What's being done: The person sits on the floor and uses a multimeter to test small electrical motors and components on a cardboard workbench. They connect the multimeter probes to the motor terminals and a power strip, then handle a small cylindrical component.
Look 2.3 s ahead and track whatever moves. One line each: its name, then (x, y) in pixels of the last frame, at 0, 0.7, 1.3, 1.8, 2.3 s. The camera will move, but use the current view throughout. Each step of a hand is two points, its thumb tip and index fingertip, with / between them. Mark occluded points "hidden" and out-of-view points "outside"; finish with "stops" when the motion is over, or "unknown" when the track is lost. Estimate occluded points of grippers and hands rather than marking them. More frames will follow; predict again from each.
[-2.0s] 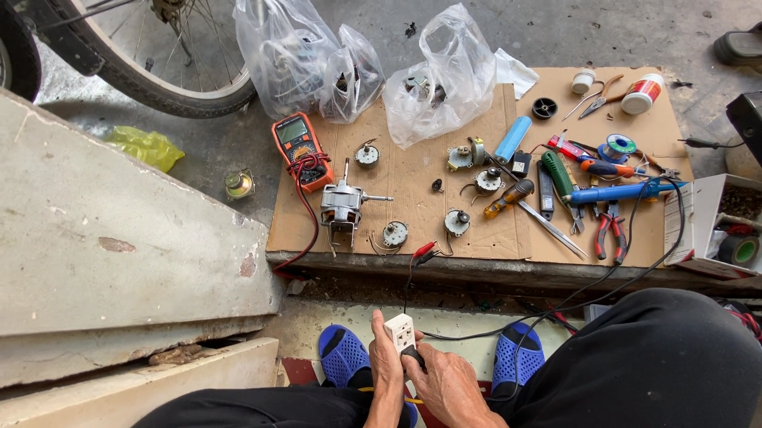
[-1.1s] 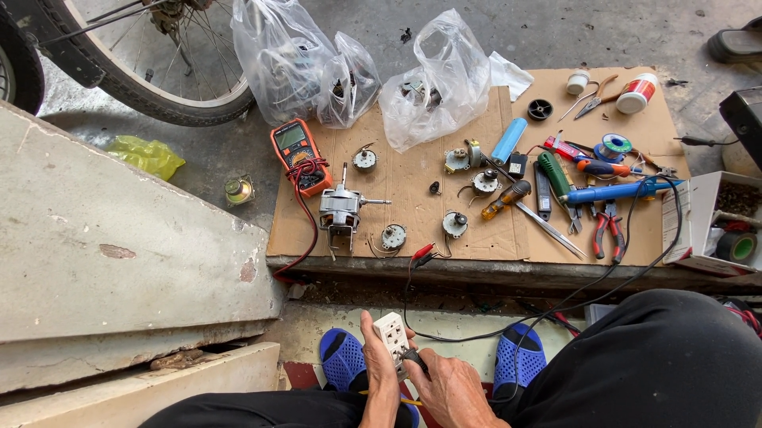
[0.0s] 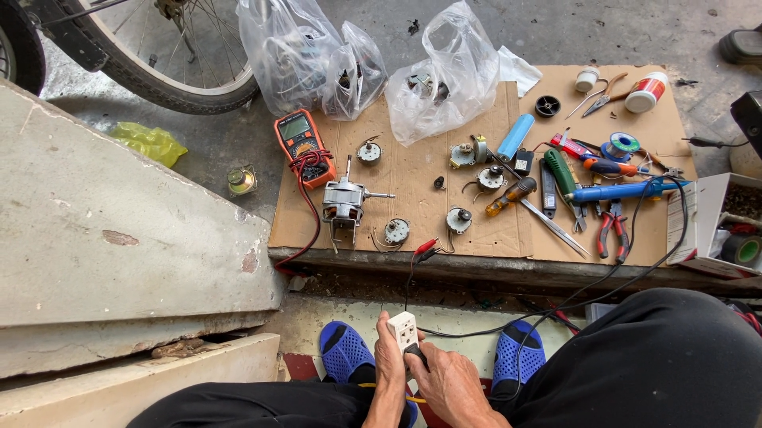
left hand: (381, 317)/(416, 326) (369, 310)/(406, 324) (373, 310)/(417, 331) (384, 320)/(394, 317) (384, 317)/(407, 328)
right hand: (411, 357)/(426, 368) (410, 358)/(422, 359) (409, 360)/(415, 334) (411, 360)/(429, 370) (411, 359)/(426, 366)

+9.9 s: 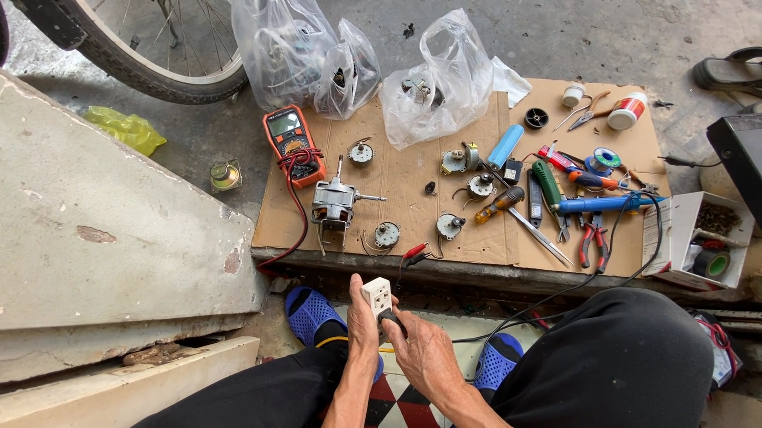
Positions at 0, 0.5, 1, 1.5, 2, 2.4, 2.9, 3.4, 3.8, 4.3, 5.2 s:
white power strip: (377, 298) (380, 298) (372, 301) (368, 302) (382, 305) (380, 306) (380, 306) (381, 306) (381, 308) (365, 324) (360, 292)
black power plug: (387, 317) (387, 319) (389, 326) (384, 323) (387, 325) (387, 325) (387, 326) (387, 325) (387, 327) (397, 360) hidden
red and black alligator clip leads: (416, 254) (416, 254) (416, 254) (416, 254) (416, 254) (416, 254) (416, 254) (416, 254) (416, 254) (416, 254) (436, 268)
left hand: (354, 279)/(396, 302) (354, 279)/(396, 301) (343, 278)/(387, 296) (340, 278)/(386, 298) (359, 281)/(398, 309) (355, 281)/(396, 308) (356, 282)/(396, 309) (356, 283)/(397, 310) (354, 285)/(396, 310) (332, 305)/(377, 311) (412, 272)/(412, 273)
right hand: (388, 323)/(392, 330) (387, 325)/(398, 336) (387, 332)/(407, 349) (383, 332)/(404, 350) (386, 332)/(393, 339) (386, 331)/(396, 344) (385, 332)/(397, 346) (387, 332)/(392, 340) (387, 335)/(401, 350) (397, 363)/(417, 380) (420, 281)/(411, 282)

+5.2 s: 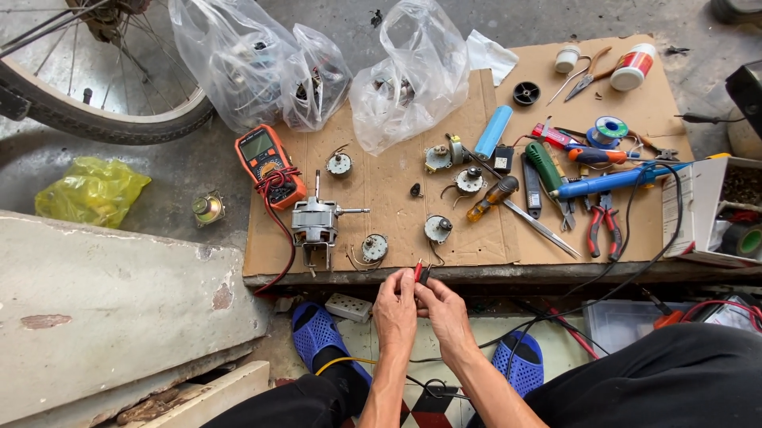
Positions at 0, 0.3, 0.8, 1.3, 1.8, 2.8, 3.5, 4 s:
red and black alligator clip leads: (421, 273) (425, 277) (425, 287) (427, 287) (422, 289) (407, 296) (413, 296) (393, 297)
small round motor with black knob: (437, 227) (437, 227) (437, 227) (437, 227) (437, 227) (437, 227) (509, 225) (534, 248)
left hand: (407, 274)/(409, 273) (423, 277)/(424, 280) (423, 286)/(422, 292) (424, 290)/(424, 299) (418, 288)/(420, 293) (403, 295)/(406, 299) (406, 296)/(409, 299) (388, 300)/(391, 302)
right hand: (414, 283)/(406, 284) (426, 289)/(419, 293) (428, 296)/(427, 308) (440, 293)/(445, 311) (433, 299)/(425, 313) (445, 270)/(449, 266) (512, 228)/(517, 230) (423, 244)/(425, 226)

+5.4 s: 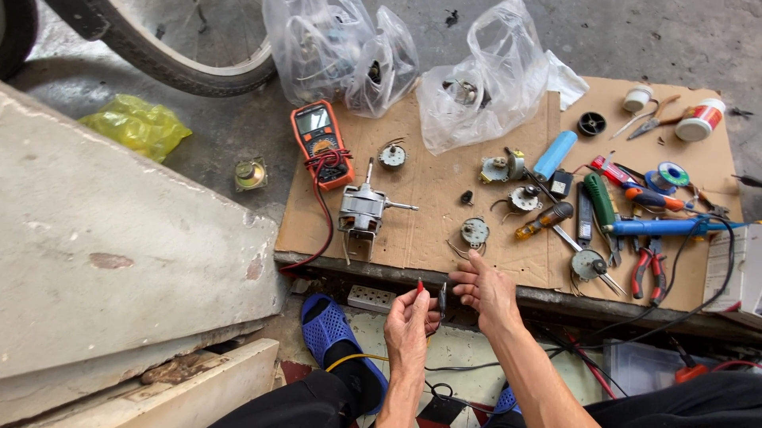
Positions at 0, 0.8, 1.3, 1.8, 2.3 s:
red and black alligator clip leads: (430, 294) (448, 288) (435, 278) stops
small round silver motor with thin wires: (474, 231) (508, 238) (528, 241) (532, 243) (539, 244)
left hand: (423, 292)/(425, 290) (463, 298)/(444, 282) (445, 291)/(418, 271) stops
right hand: (471, 250)/(457, 263) (456, 263)/(458, 268) stops

